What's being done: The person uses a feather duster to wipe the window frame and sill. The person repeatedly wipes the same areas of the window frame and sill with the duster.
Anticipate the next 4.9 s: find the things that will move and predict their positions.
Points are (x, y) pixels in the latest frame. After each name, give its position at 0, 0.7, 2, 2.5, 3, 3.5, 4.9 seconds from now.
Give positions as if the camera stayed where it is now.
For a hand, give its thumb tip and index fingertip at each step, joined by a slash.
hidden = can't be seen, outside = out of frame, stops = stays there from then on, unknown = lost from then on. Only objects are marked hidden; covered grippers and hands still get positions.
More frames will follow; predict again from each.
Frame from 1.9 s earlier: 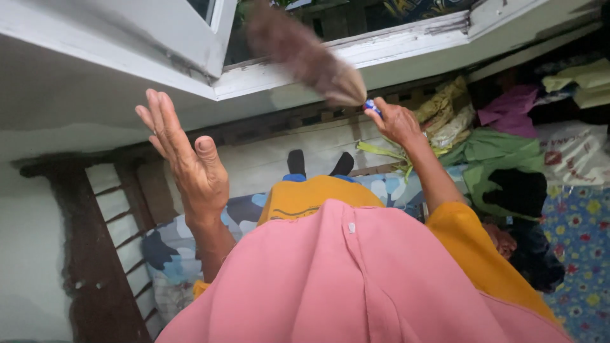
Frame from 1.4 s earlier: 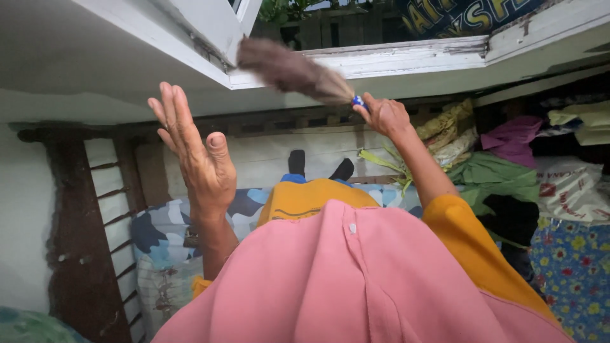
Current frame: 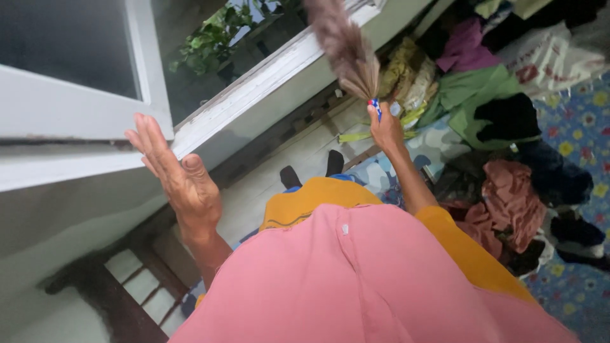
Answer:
brown feather duster: (348, 50) hidden (310, 71) (283, 77) (255, 94) (238, 94) (374, 30)
left hand: (186, 161)/(148, 121) (195, 159)/(159, 112) (190, 171)/(152, 131) (178, 187)/(140, 155) (165, 206)/(125, 179) (162, 211)/(123, 184) (205, 130)/(168, 91)

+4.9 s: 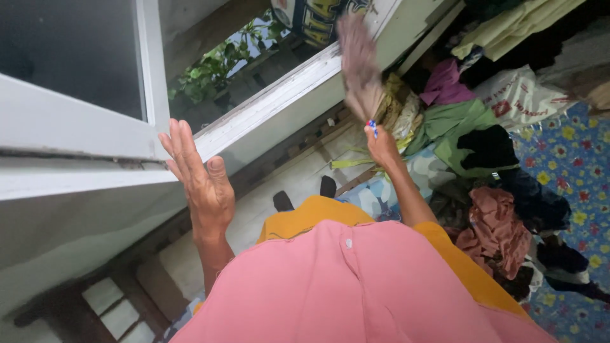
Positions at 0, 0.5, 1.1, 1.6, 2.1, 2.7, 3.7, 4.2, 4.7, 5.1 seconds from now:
brown feather duster: (360, 72) outside (352, 71) (274, 117) (273, 116) (247, 156) (344, 67) (372, 60) (304, 99) (284, 109)
left hand: (214, 158)/(183, 124) (212, 151)/(183, 116) (197, 158)/(166, 126) (205, 164)/(171, 135) (196, 200)/(158, 181) (183, 239)/(143, 226) (205, 204)/(169, 185) (223, 184)/(187, 163) (213, 192)/(175, 171) (193, 218)/(155, 202)
right hand: (366, 127)/(371, 134) (435, 38)/(437, 43) (365, 121)/(371, 127) (331, 146)/(339, 146) (329, 140)/(337, 137) (303, 152)/(312, 146) (365, 116)/(372, 117) (381, 113)/(386, 118) (345, 143)/(350, 144) (327, 141)/(333, 138)

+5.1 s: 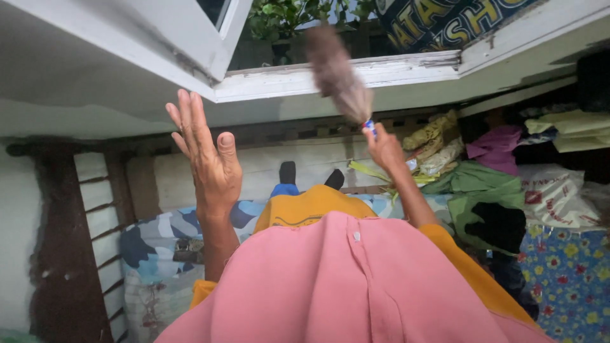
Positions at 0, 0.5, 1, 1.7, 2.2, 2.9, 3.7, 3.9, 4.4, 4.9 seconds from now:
brown feather duster: (341, 81) (305, 86) (332, 76) (419, 82) (441, 93) (390, 91) (359, 62) (330, 74) (328, 62) (318, 71)
left hand: (225, 132)/(195, 95) (214, 137)/(185, 102) (222, 126)/(196, 91) (275, 99)/(255, 56) (302, 89)/(286, 44) (295, 92)/(279, 50) (253, 99)/(230, 61) (244, 101)/(220, 64) (233, 107)/(208, 72) (232, 110)/(207, 75)
right hand: (364, 133)/(370, 134) (340, 135)/(347, 134) (362, 129)/(371, 129) (410, 145)/(410, 150) (424, 147)/(423, 156) (401, 149)/(403, 157) (385, 119)/(392, 122) (372, 118)/(380, 120) (358, 112)/(365, 113) (362, 126)/(369, 128)

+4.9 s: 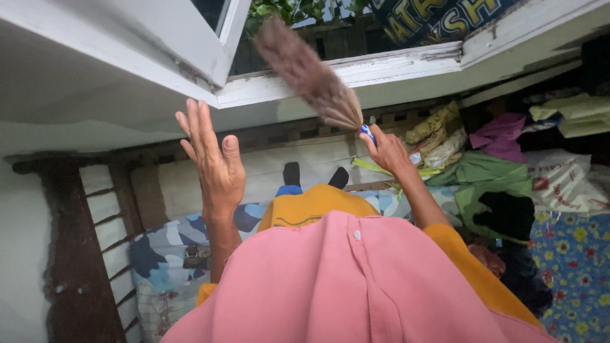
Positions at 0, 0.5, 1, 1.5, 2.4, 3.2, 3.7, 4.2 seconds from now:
brown feather duster: (315, 82) (364, 93) (450, 81) (450, 94) (321, 84) (390, 59) (349, 72) (291, 76)
left hand: (228, 136)/(202, 103) (271, 120)/(249, 82) (330, 119)/(312, 77) (357, 141)/(338, 101) (259, 120)/(231, 84) (254, 70)/(234, 27) (335, 116)/(326, 121) (278, 127)/(277, 130)
right hand: (362, 135)/(370, 136) (397, 147)/(400, 154) (445, 145)/(442, 152) (445, 148)/(441, 156) (360, 133)/(366, 133) (396, 124)/(400, 132) (346, 134)/(344, 142) (309, 154)/(308, 137)

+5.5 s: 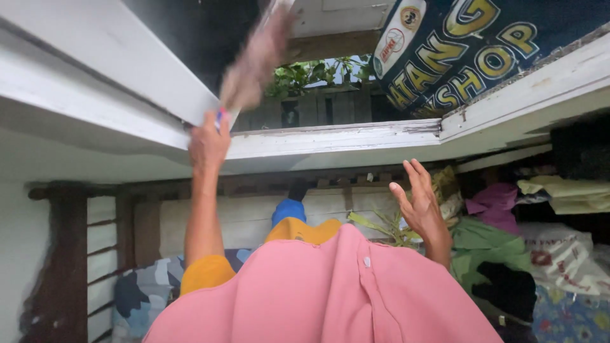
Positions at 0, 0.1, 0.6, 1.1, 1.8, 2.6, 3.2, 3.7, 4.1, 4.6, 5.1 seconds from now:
brown feather duster: (252, 67) (218, 16) (283, 47) outside (285, 51) (332, 103) (142, 107) (215, 179) (273, 179) (161, 167) (233, 183)
left hand: (226, 117)/(218, 121) (211, 77)/(204, 76) (267, 73)/(261, 83) (275, 7)/(268, 18) (280, 79)/(289, 90) (306, 145)/(304, 158) (192, 170)/(197, 163) (243, 234)/(248, 235) (250, 244)/(250, 248) (197, 237)/(199, 239) (246, 239)/(245, 245)
right hand: (393, 188)/(405, 164) (395, 183)/(408, 160) (399, 153)/(413, 134) (400, 144)/(413, 132) (395, 155)/(407, 139) (394, 194)/(403, 173) (375, 216)/(380, 191) (362, 218)/(365, 193) (357, 218)/(359, 194) stops

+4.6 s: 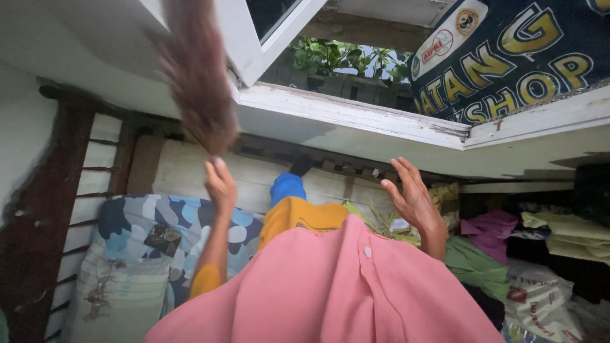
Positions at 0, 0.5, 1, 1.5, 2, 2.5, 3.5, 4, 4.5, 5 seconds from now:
brown feather duster: (200, 81) (260, 123) (330, 101) (404, 93) (438, 102) outside outside outside outside outside
left hand: (218, 162)/(218, 165) (259, 181)/(256, 187) (319, 150)/(312, 155) (370, 127)/(361, 132) (383, 121)/(371, 124) outside outside outside/(328, 5) outside outside
right hand: (383, 184)/(391, 162) (383, 181)/(391, 160) (414, 188)/(427, 167) (443, 187)/(462, 169) (434, 164)/(454, 148) (440, 137)/(458, 124) (430, 109)/(442, 103) (420, 113)/(436, 101) (413, 122)/(428, 106) (405, 157)/(415, 140)

